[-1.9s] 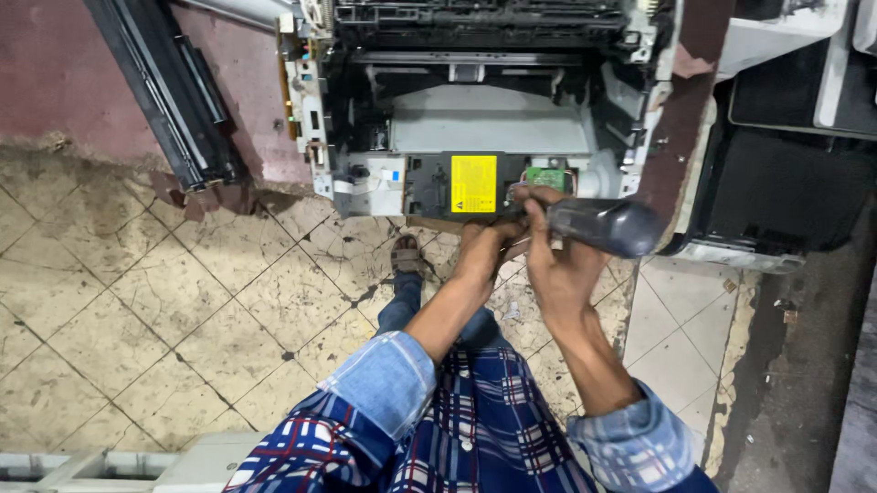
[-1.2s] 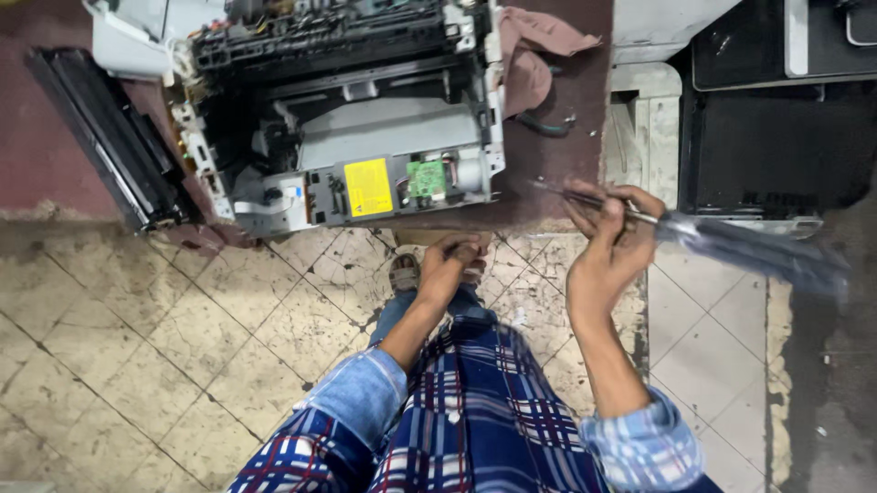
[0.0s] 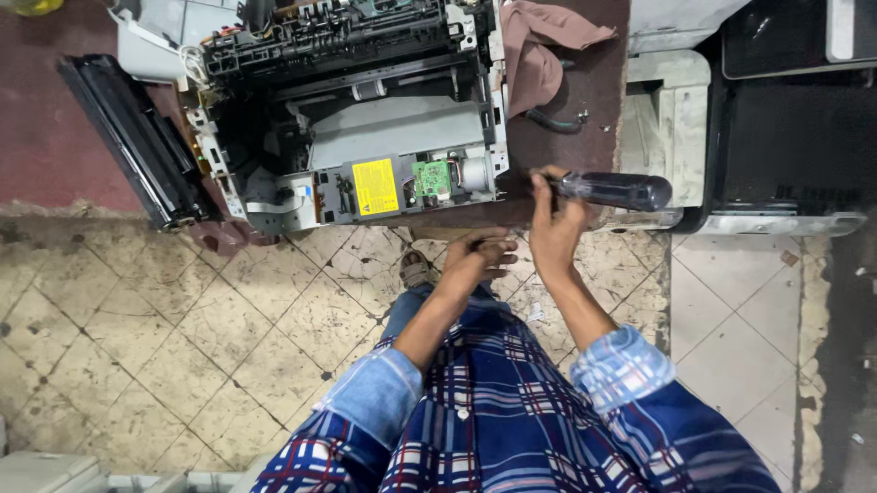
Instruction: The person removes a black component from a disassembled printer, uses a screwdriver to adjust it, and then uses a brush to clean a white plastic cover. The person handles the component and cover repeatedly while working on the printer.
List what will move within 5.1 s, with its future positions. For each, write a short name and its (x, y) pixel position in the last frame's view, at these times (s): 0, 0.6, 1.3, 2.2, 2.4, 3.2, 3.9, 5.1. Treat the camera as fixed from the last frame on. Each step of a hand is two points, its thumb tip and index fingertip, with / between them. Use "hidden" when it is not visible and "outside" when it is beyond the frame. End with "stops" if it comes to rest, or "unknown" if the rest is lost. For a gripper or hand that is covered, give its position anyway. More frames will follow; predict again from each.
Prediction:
black-handled screwdriver: (592, 188) (702, 235) (702, 265) (538, 194) (497, 190) (366, 139) (332, 127) (350, 94)
left hand: (501, 247)/(506, 233) (510, 233)/(523, 216) (502, 227)/(511, 216) (397, 197)/(416, 186) (390, 198)/(416, 187) (387, 216)/(389, 195) (381, 213)/(384, 190) (390, 215)/(392, 206)
right hand: (546, 182)/(547, 174) (610, 215)/(611, 209) (614, 231)/(616, 227) (484, 177)/(492, 180) (441, 176)/(455, 173) (316, 147)/(313, 136) (292, 160)/(286, 133) (318, 136)/(311, 128)

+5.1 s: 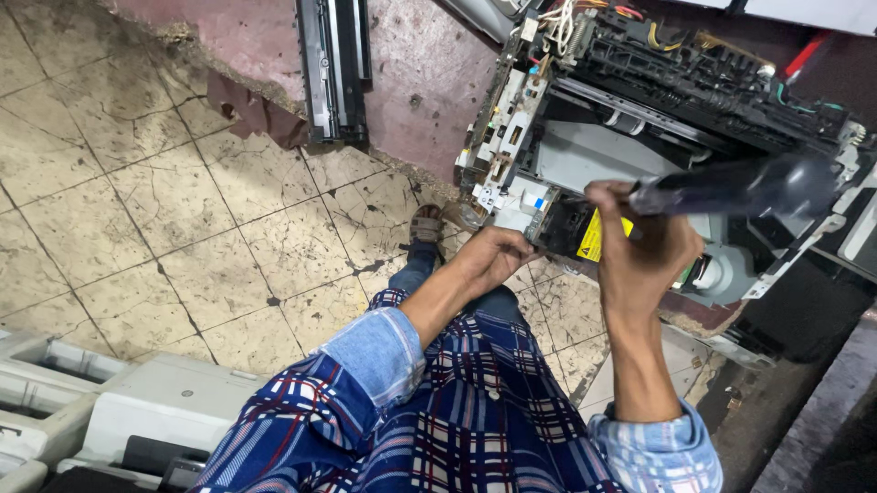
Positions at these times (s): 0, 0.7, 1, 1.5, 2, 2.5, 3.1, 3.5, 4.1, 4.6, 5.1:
black-handled screwdriver: (699, 193) (706, 219) (683, 245) (688, 232) (645, 232) (667, 196) (655, 254) (708, 225) (665, 239) (640, 224) (637, 225)
right hand: (606, 192)/(611, 184) (615, 209)/(625, 202) (601, 215)/(612, 206) (588, 209)/(614, 189) (574, 206)/(572, 188) (579, 203)/(586, 191) (584, 220)/(592, 217) (607, 202)/(632, 194) (581, 206)/(583, 198) (559, 212)/(554, 195) (574, 213)/(572, 191)

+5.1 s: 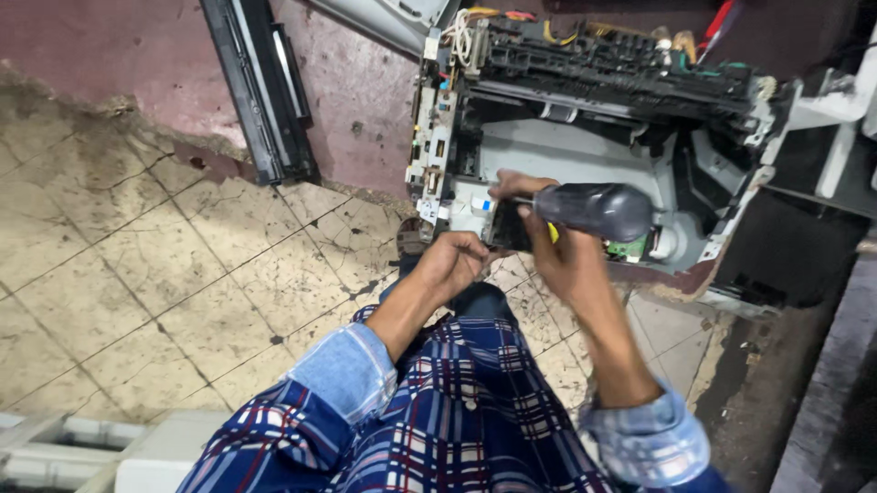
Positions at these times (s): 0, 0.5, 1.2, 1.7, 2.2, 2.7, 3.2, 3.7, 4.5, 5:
black-handled screwdriver: (575, 208) (613, 227) (722, 211) (673, 158) (645, 172) hidden hidden hidden outside outside
left hand: (479, 250)/(500, 236) (476, 246)/(492, 228) (542, 216)/(555, 166) (518, 224)/(522, 148) (491, 235)/(506, 144) (503, 229)/(522, 149) (478, 213)/(489, 151) (462, 201)/(474, 152) (481, 228)/(487, 132) (466, 227)/(485, 137)
right hand: (515, 207)/(507, 186) (518, 213)/(515, 189) (537, 217)/(533, 176) (560, 181)/(591, 94) (557, 164)/(599, 62) (564, 151)/(577, 75) (551, 169)/(586, 83) (512, 150)/(532, 83) (552, 173)/(622, 72) (520, 156)/(552, 58)

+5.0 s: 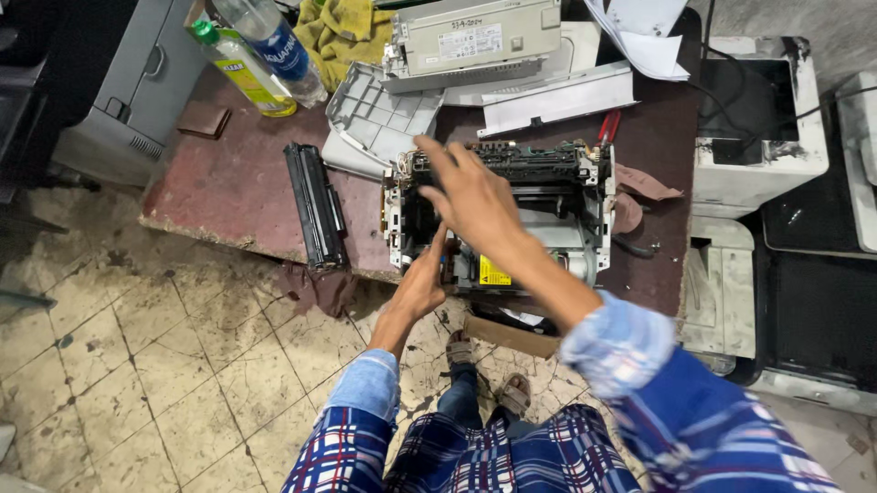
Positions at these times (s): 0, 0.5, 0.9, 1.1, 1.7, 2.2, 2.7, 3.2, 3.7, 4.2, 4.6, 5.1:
black-handled screwdriver: (445, 226) (559, 216) (677, 205) (749, 255) (719, 319) (677, 264) (649, 273) (657, 207) stops
disassembled printer chassis: (500, 216) (500, 216) (500, 216) (500, 216) (500, 216) (500, 216) (500, 216) (511, 208) (476, 227) (490, 228) (541, 168) (631, 158)
left hand: (449, 288)/(444, 220) (451, 282)/(450, 239) (387, 266)/(383, 251) (389, 264)/(386, 244) (386, 254)/(384, 240) (378, 257)/(374, 242) (369, 223)/(361, 203) (433, 188)/(436, 138) (440, 199)/(386, 203) (446, 145)/(415, 122) (501, 115)/(487, 89) (655, 145)/(660, 101)
right hand: (424, 203)/(414, 151) (418, 210)/(403, 168) (759, 212)/(752, 192) (831, 290)/(807, 262) (764, 355)/(739, 333) (723, 299)/(693, 289) (635, 284)/(664, 262) (511, 289)/(499, 303) (590, 266)/(576, 250) (619, 195)/(574, 197) (631, 209)/(639, 194) (644, 218)/(675, 197)

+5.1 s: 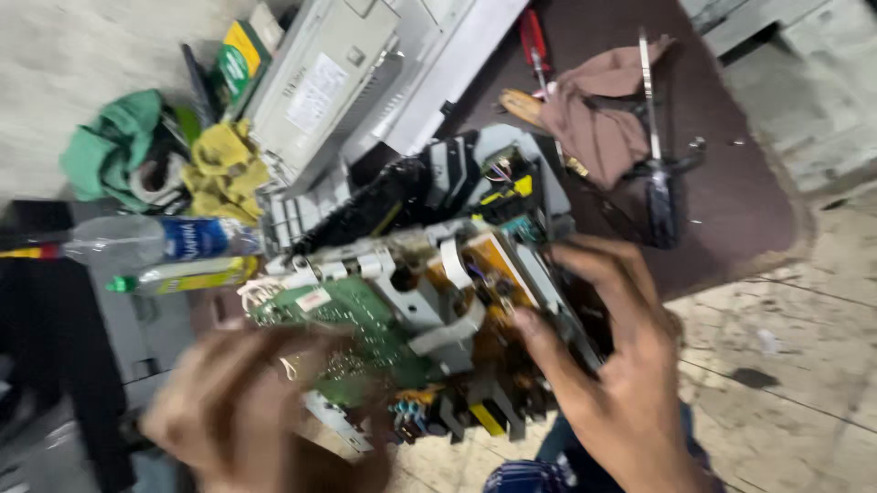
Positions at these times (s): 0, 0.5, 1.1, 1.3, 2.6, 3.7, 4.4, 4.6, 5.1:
disassembled printer chassis: (425, 294) (507, 249) (519, 246) (519, 247) (554, 226) (435, 338) (307, 404) (291, 393) (340, 367)
left hand: (408, 313)/(363, 263) (492, 345)/(473, 320) (511, 327)/(489, 303) (506, 335)/(489, 307) (515, 305)/(493, 302) (364, 328)/(281, 284) (360, 374)/(294, 311) (328, 400)/(269, 324) (352, 435)/(295, 370)
right hand: (520, 318)/(547, 263) (545, 310)/(573, 260) (530, 304)/(554, 264) (531, 305)/(558, 264) (562, 296)/(582, 246) (535, 297)/(548, 262) (435, 324)/(437, 244) (446, 300)/(456, 251) (506, 335)/(529, 251)

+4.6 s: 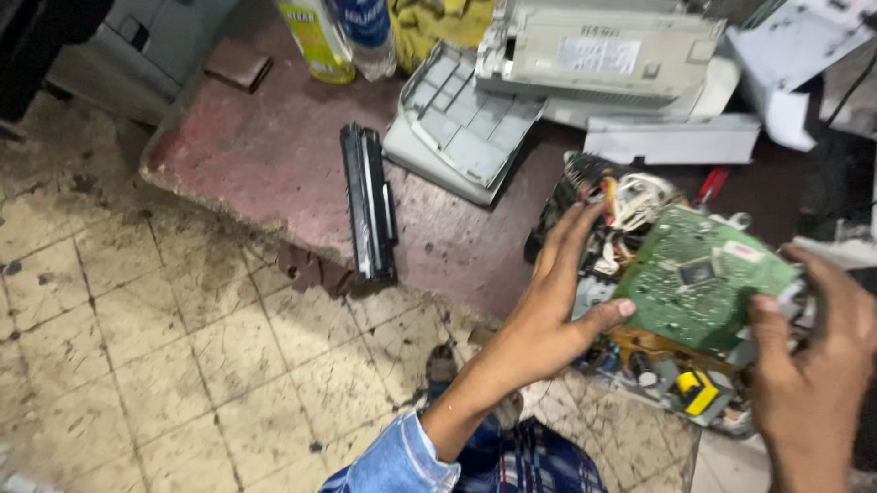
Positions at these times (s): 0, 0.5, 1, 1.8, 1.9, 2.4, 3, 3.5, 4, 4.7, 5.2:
disassembled printer chassis: (671, 288) (667, 289) (607, 277) (609, 240) (618, 246) (635, 264) stops
long light-gray cover panel: (669, 141) (669, 141) (669, 141) (669, 141) (669, 141) (669, 141) (692, 137) (750, 129) outside (675, 277) (702, 232)
pink cloth rag: (784, 251) (784, 251) (784, 251) (784, 251) (784, 251) (784, 251) (784, 251) (784, 251) (784, 251) (742, 257) (799, 323)
left hand: (640, 308)/(598, 199) (597, 342)/(597, 257) (508, 340)/(521, 312) (533, 159)/(507, 169) (558, 151)/(523, 158) (583, 114)/(566, 117) (614, 133)/(590, 119) (687, 92)/(674, 97) outside/(791, 2) (678, 265)/(663, 228) (705, 252)/(647, 191)
right hand: (752, 302)/(792, 277) (847, 368)/(829, 316) (695, 363)/(667, 365) (556, 318)/(531, 306) (555, 316)/(532, 303) (573, 332)/(552, 331) (762, 403)/(758, 387) (826, 248)/(867, 218) (850, 207)/outside (745, 207)/(766, 180) (785, 312)/(800, 232)

